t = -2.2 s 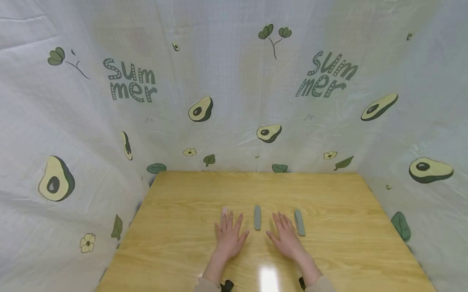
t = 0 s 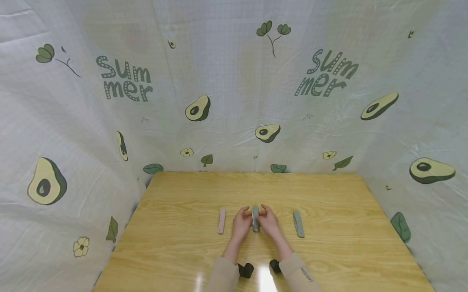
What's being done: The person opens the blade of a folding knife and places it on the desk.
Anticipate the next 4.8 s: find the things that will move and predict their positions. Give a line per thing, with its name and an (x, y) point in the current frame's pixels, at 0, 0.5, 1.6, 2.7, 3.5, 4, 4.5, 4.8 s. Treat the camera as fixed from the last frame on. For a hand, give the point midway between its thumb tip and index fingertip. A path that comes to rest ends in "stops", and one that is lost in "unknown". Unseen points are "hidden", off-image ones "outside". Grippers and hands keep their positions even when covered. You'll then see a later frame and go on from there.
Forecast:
green folding knife: (255, 219) (257, 219) (259, 220) (260, 222) (259, 210) (260, 206) stops
left hand: (253, 215) (255, 215) (257, 216) (253, 212) (239, 205) (239, 207) stops
right hand: (262, 214) (262, 213) (261, 212) (265, 211) (279, 204) stops

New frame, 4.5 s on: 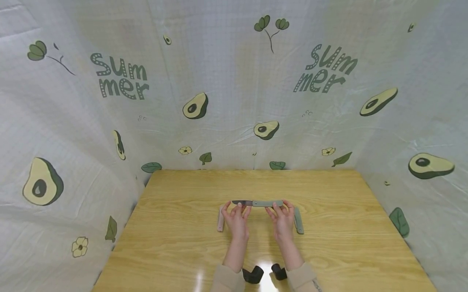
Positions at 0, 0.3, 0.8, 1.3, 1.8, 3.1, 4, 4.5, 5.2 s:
left hand: (235, 205) (234, 204) (236, 206) (237, 207) (240, 213) (242, 216) (237, 214) (222, 215) (209, 217)
right hand: (281, 204) (281, 203) (280, 206) (279, 209) (280, 212) (279, 214) (275, 212) (256, 217) (232, 217)

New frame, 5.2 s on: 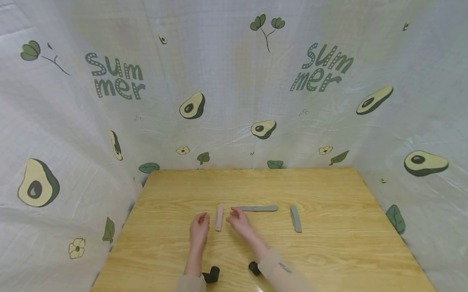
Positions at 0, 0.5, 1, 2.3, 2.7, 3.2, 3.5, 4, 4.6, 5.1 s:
pink folding knife: (219, 218) (219, 218) (219, 218) (223, 220) (225, 221) (227, 223) (228, 225) stops
left hand: (207, 217) (211, 217) (213, 217) (219, 217) (220, 216) stops

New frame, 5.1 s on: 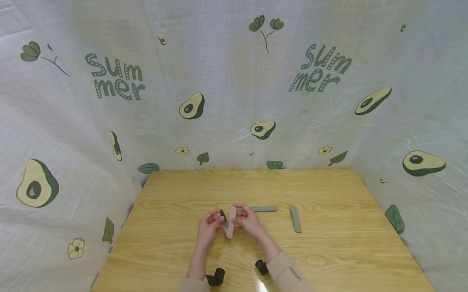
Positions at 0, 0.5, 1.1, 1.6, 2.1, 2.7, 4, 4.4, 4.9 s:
pink folding knife: (230, 225) (232, 224) (236, 217) (237, 215) (239, 213) (241, 213) (254, 219) stops
left hand: (222, 217) (216, 215) (215, 214) (215, 217) (217, 218) (219, 220) (233, 224) (235, 224) (236, 228)
right hand: (233, 215) (242, 210) (251, 208) (256, 209) (259, 211) (261, 212) (277, 220) (279, 223) (279, 227)

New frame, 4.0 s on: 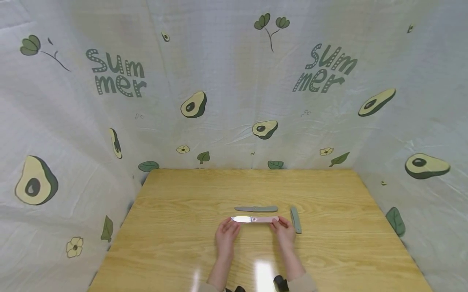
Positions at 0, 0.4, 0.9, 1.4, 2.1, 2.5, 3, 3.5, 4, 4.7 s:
left hand: (234, 224) (235, 224) (236, 229) (238, 230) (239, 230) (243, 229) (261, 228) (286, 225) (297, 221) (296, 222)
right hand: (278, 221) (280, 223) (280, 228) (280, 228) (281, 227) (288, 226) (303, 221) stops

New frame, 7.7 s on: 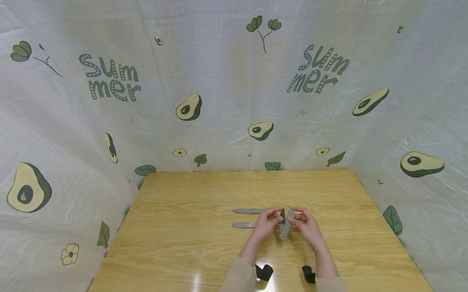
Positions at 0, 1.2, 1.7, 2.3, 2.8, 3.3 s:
green folding knife: (286, 225) (274, 212) (273, 208) (271, 208) (266, 208) (260, 211)
left hand: (286, 217) (256, 202) (251, 203) (249, 205) (244, 207) (240, 213)

